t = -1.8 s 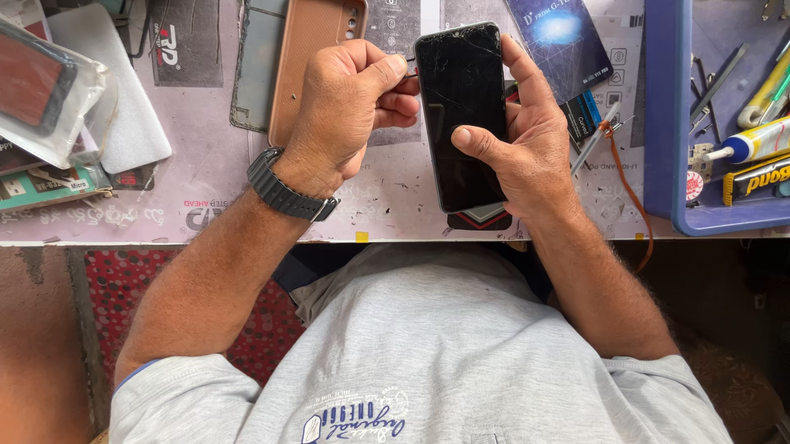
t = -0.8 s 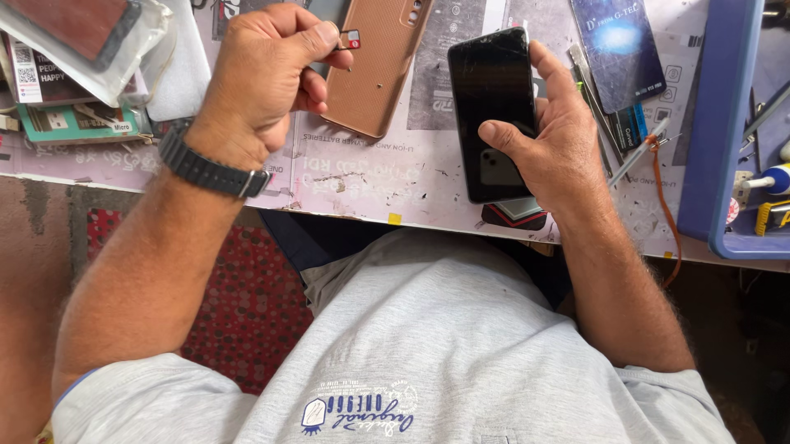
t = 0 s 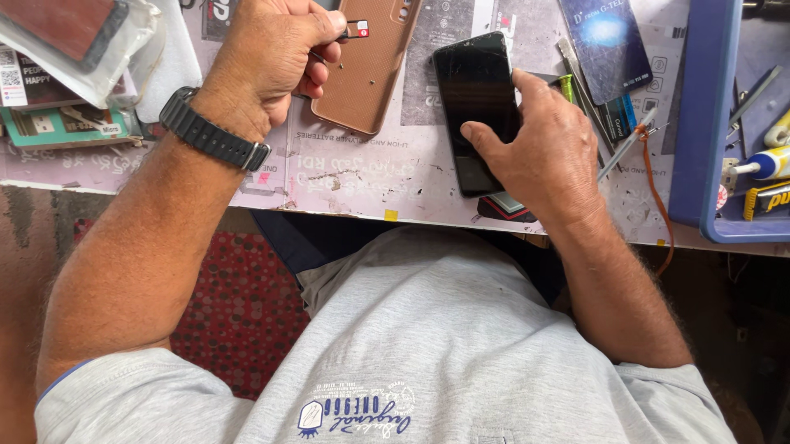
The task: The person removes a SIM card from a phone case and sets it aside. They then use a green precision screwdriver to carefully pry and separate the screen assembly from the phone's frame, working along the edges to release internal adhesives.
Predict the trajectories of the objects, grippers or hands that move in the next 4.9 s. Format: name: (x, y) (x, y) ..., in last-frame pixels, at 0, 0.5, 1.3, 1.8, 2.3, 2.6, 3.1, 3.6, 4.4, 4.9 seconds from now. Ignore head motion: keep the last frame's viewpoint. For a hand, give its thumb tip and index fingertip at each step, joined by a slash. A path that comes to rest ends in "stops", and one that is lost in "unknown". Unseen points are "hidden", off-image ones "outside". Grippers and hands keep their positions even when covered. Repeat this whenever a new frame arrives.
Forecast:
smartphone with cracked screen and open back: (478, 113) (485, 118) (485, 118) (485, 118) (485, 108) (507, 120) (523, 124) (508, 129) (500, 138) (504, 147)
SIM tray with cards: (354, 30) (370, 31) (352, 29) (360, 30) (343, 30) (331, 30) stops
brown phone case: (367, 59) (367, 59) (367, 59) (372, 58) (358, 48) (352, 18) stops
left hand: (339, 17)/(339, 36) (357, 14)/(358, 38) (339, 15)/outside (339, 25)/(337, 8) (367, 49)/(357, 41) (456, 82)/(469, 23) (480, 75)/(476, 60) (474, 91)/(463, 65) (479, 126)/(457, 78) (476, 117)/(452, 77)
right hand: (466, 126)/(520, 67) (393, 15)/outside (374, 21)/(376, 14) (387, 14)/(386, 8) (454, 139)/(508, 61) (501, 142)/(478, 73) (506, 169)/(486, 75) (499, 183)/(479, 80) (497, 183)/(470, 86) (496, 185)/(460, 98)

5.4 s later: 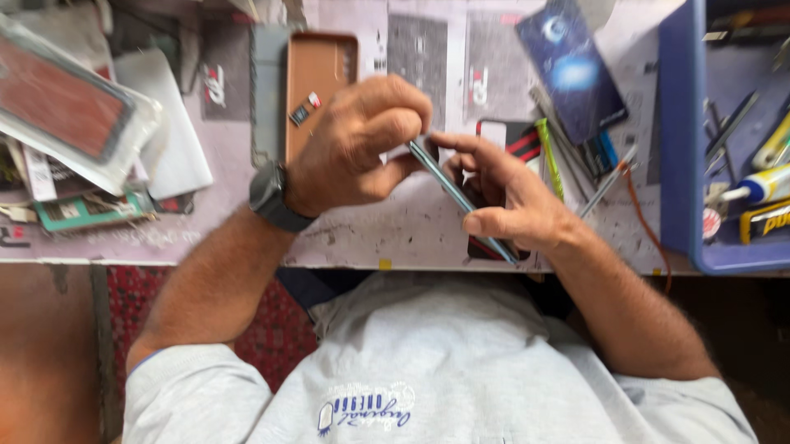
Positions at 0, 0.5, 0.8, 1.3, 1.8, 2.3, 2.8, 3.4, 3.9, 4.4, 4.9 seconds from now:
smartphone with cracked screen and open back: (460, 197) (459, 198) (459, 199) (467, 178) (482, 164) (474, 164) (466, 158) (432, 150) (431, 154) (439, 140) (434, 143)
green precision screwdriver: (551, 159) (551, 159) (551, 159) (551, 159) (551, 159) (551, 159) (551, 159) (535, 139) (554, 97) (519, 95) (520, 102)
left hand: (439, 160)/(409, 143) (441, 162)/(413, 146) (439, 160)/(411, 146) (434, 146)/(414, 115) (415, 123)/(445, 78) (416, 122)/(441, 81) (421, 106)/(444, 83) (428, 81)/(410, 88) (433, 100)/(433, 86) (417, 81)/(437, 63) (415, 105)/(418, 84)
right hand: (469, 227)/(439, 142) (466, 223)/(442, 137) (467, 224)/(440, 139) (505, 190)/(431, 148) (537, 157)/(428, 153) (527, 154)/(428, 144) (521, 125)/(430, 137) (541, 154)/(550, 121) (540, 115)/(550, 110) (525, 113)/(573, 75) (531, 117)/(586, 84)

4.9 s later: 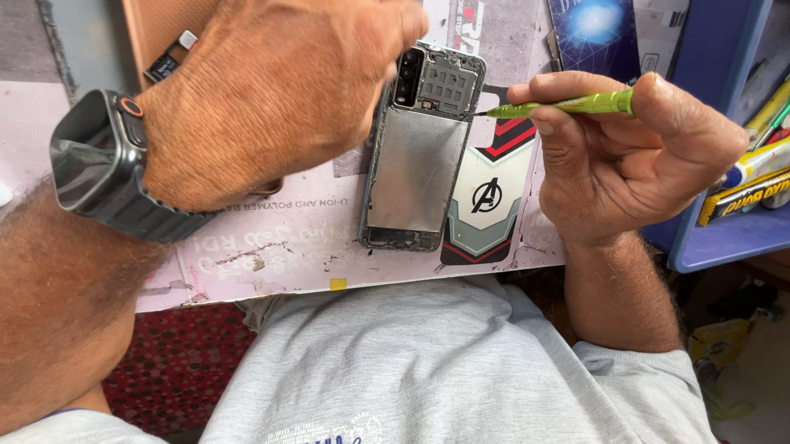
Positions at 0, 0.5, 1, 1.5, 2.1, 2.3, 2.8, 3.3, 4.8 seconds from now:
green precision screwdriver: (558, 107) (573, 117) (569, 105) (576, 100) (539, 98) (539, 94) (521, 110) (511, 124) (520, 109)
left hand: (391, 82)/(397, 51) (293, 61)/(291, 43) (351, 61)/(342, 53) (381, 70)/(376, 45) (408, 132)/(430, 52) (392, 133)/(415, 53) (395, 140)/(422, 60) stops
right hand: (556, 123)/(654, 98) (572, 119)/(676, 98) (566, 112)/(669, 99) (567, 109)/(671, 80) (523, 103)/(612, 64) (526, 100)/(612, 67) (510, 122)/(585, 85) (515, 138)/(557, 103) (519, 117)/(539, 91)

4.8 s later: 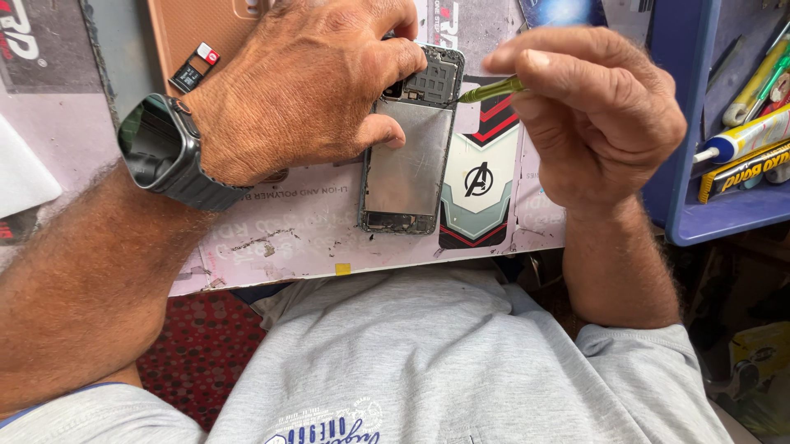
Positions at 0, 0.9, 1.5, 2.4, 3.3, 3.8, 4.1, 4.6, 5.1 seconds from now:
green precision screwdriver: (500, 88) (502, 89) (500, 94) (500, 92) (515, 82) (513, 87) (515, 84) (514, 85) (531, 65)
right hand: (504, 102)/(518, 75) (519, 99)/(532, 79) (504, 102)/(534, 70) (499, 102)/(531, 63) (517, 86)/(561, 33) (518, 87)/(557, 42) (519, 76)/(560, 39) (520, 83)/(560, 43) (530, 63)/(587, 12)

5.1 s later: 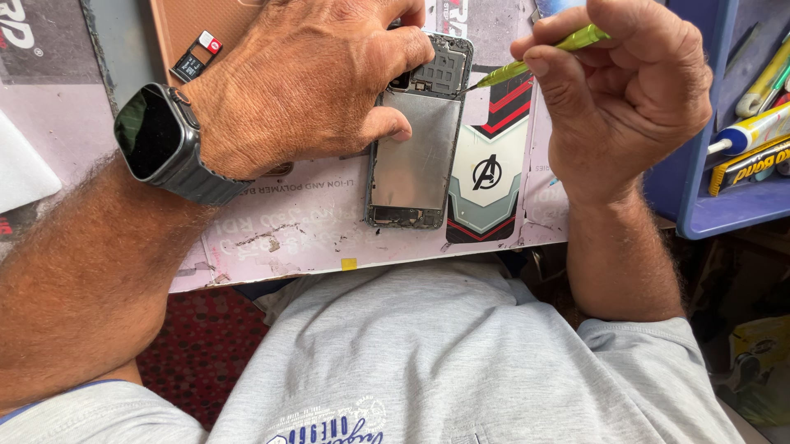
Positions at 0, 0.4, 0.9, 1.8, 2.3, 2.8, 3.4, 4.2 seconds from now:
green precision screwdriver: (538, 58) (537, 69) (511, 86) (520, 90) (533, 81) (527, 85) (470, 84) (511, 51)
left hand: (402, 130)/(418, 54) (401, 130)/(416, 54) (403, 134)/(416, 61) (401, 134)/(415, 57) (398, 132)/(414, 56) (387, 128)/(399, 34) (399, 131)/(393, 30) (398, 132)/(399, 32)
right hand: (537, 55)/(597, 2) (524, 70)/(599, 26) (492, 110)/(529, 70) (513, 104)/(548, 55) (548, 95)/(589, 44) (527, 91)/(617, 36) (479, 88)/(548, 36) (516, 50)/(597, 3)

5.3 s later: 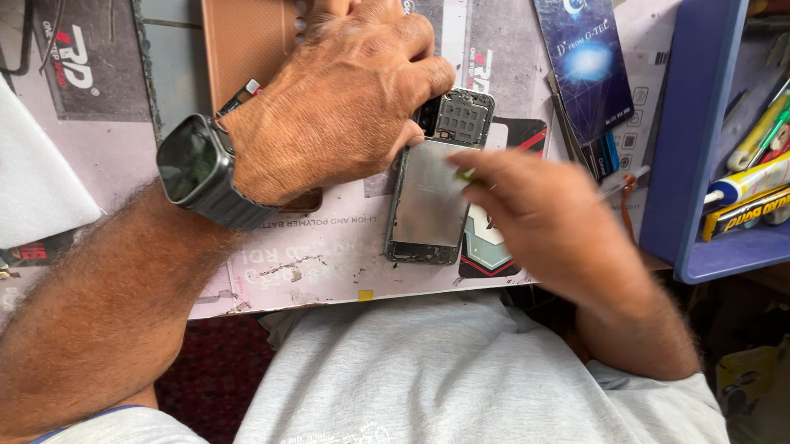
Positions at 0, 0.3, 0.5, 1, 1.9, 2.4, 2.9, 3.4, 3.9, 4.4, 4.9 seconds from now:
smartphone with cracked screen and open back: (438, 175) (443, 173) (448, 173) (441, 174) (440, 175) (438, 172) (442, 172) (455, 170) (451, 172) (442, 183) (434, 186)
green precision screwdriver: (469, 176) (448, 181) (449, 180) (445, 181) (445, 182) (442, 179) (445, 178) (601, 156) (591, 68) (621, 63) (646, 58)
left hand: (419, 137)/(447, 78) (412, 130)/(448, 78) (421, 132)/(458, 84) (412, 102)/(456, 109) (410, 111)/(433, 113) (410, 103)/(430, 107) (424, 100)/(432, 99) (405, 152)/(404, 125) (423, 164)/(416, 131) (416, 176)/(416, 142) (438, 30)/(438, 37)
right hand: (459, 194)/(451, 156) (447, 198)/(440, 160) (444, 197)/(441, 164) (441, 196)/(441, 167) (441, 198)/(441, 167) (440, 198)/(441, 165) (447, 196)/(447, 168) (582, 143)/(618, 118) (611, 59)/(670, 31) (657, 64)/(718, 32) (676, 60)/(752, 20)

